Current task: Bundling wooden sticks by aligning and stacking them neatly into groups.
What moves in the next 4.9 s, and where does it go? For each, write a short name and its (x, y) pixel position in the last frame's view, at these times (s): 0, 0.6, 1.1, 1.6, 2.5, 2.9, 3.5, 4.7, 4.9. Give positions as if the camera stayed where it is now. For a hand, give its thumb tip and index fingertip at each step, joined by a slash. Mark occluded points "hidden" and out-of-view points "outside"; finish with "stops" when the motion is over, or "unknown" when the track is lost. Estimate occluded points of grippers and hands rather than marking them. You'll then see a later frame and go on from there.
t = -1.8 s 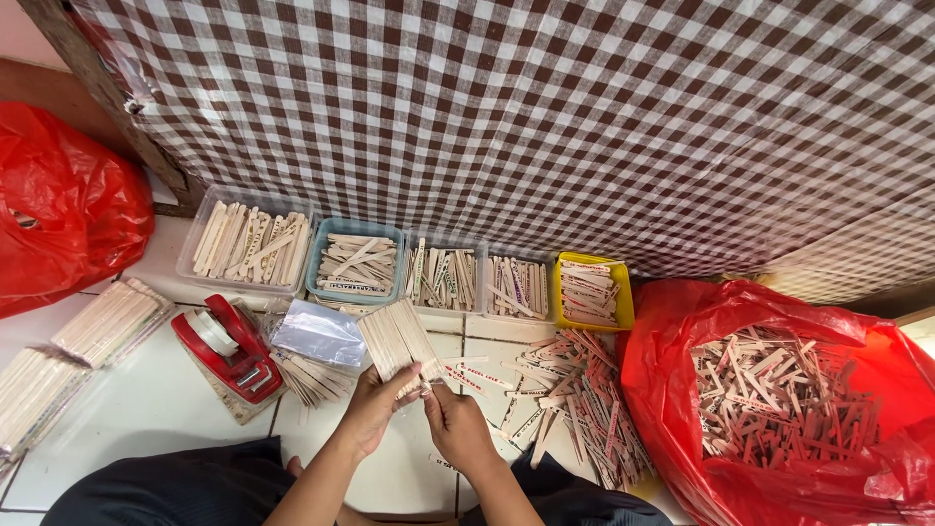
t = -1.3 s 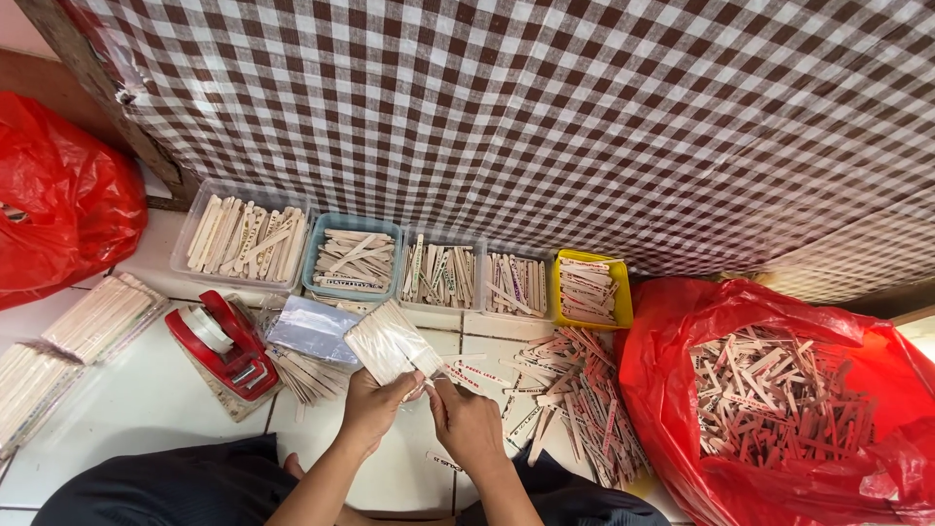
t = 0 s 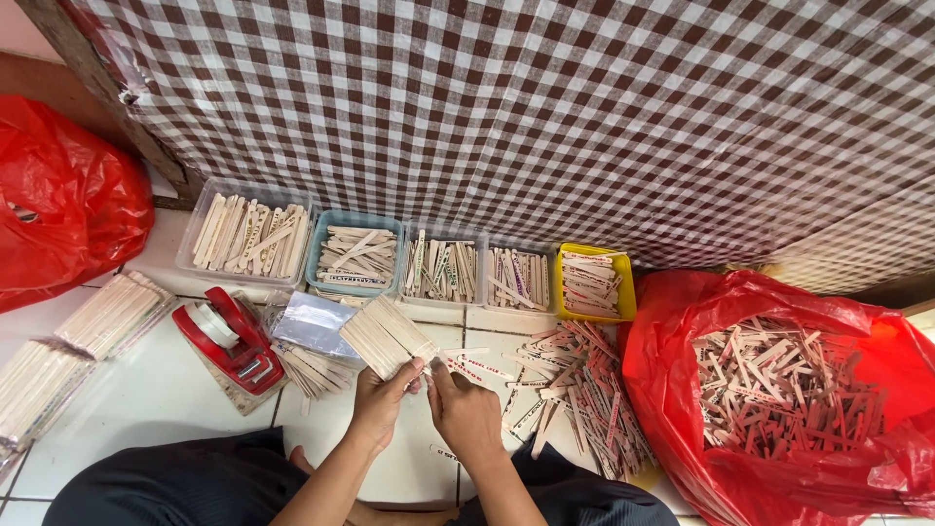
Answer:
bundle of wooden sticks in a clear plastic bag: (389, 339) (380, 354) (384, 350) (396, 361) (394, 349) (403, 358) (395, 396) stops
left hand: (420, 362)/(417, 364) (417, 374)/(413, 370) (395, 349)/(395, 340) (415, 364)/(411, 354) (417, 359)/(416, 349) (416, 377)/(420, 385) (407, 424)/(420, 384) (417, 425)/(428, 387) (416, 428)/(427, 384)
right hand: (430, 382)/(436, 361) (430, 390)/(437, 379) (428, 397)/(427, 381) (424, 403)/(431, 404) (432, 390)/(434, 416) (444, 388)/(449, 410) (457, 407)/(454, 402) (435, 400)/(437, 398) (443, 399)/(442, 398)

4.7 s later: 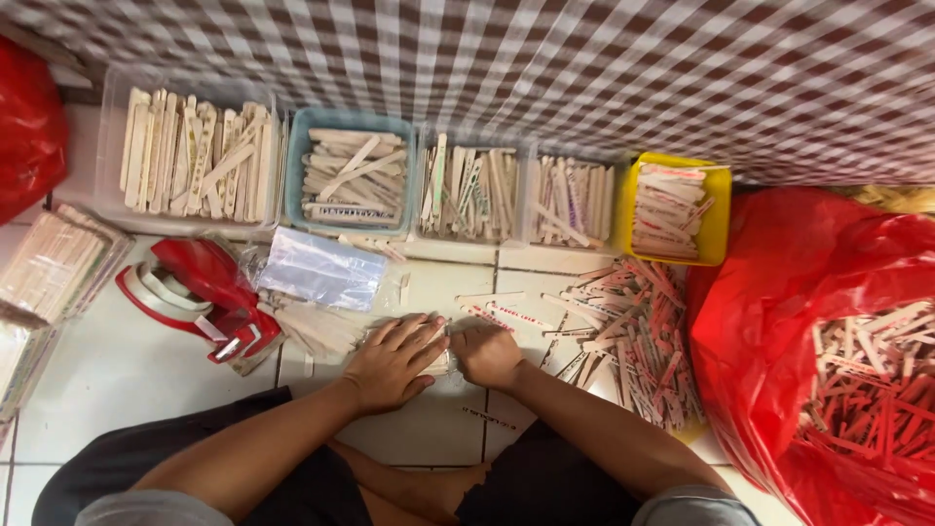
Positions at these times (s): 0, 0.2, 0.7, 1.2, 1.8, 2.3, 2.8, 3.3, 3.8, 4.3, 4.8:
bundle of wooden sticks in a clear plastic bag: (413, 348) (416, 344) (425, 362) (455, 410) (476, 340) (482, 347) (465, 359) (438, 316) (442, 318) (436, 333) (442, 335)
left hand: (436, 379)/(449, 338) (436, 382)/(447, 334) (442, 365)/(436, 350) (467, 398)/(460, 378) outside unknown
right hand: (457, 344)/(460, 341) (466, 344)/(465, 342) (451, 382)/(464, 337) (451, 391)/(457, 385) (490, 319)/(495, 307) (497, 327)/(500, 311) (470, 343)/(474, 308) (467, 361)/(470, 305) (453, 328)/(466, 329) (454, 332)/(457, 341) (457, 338)/(458, 344)

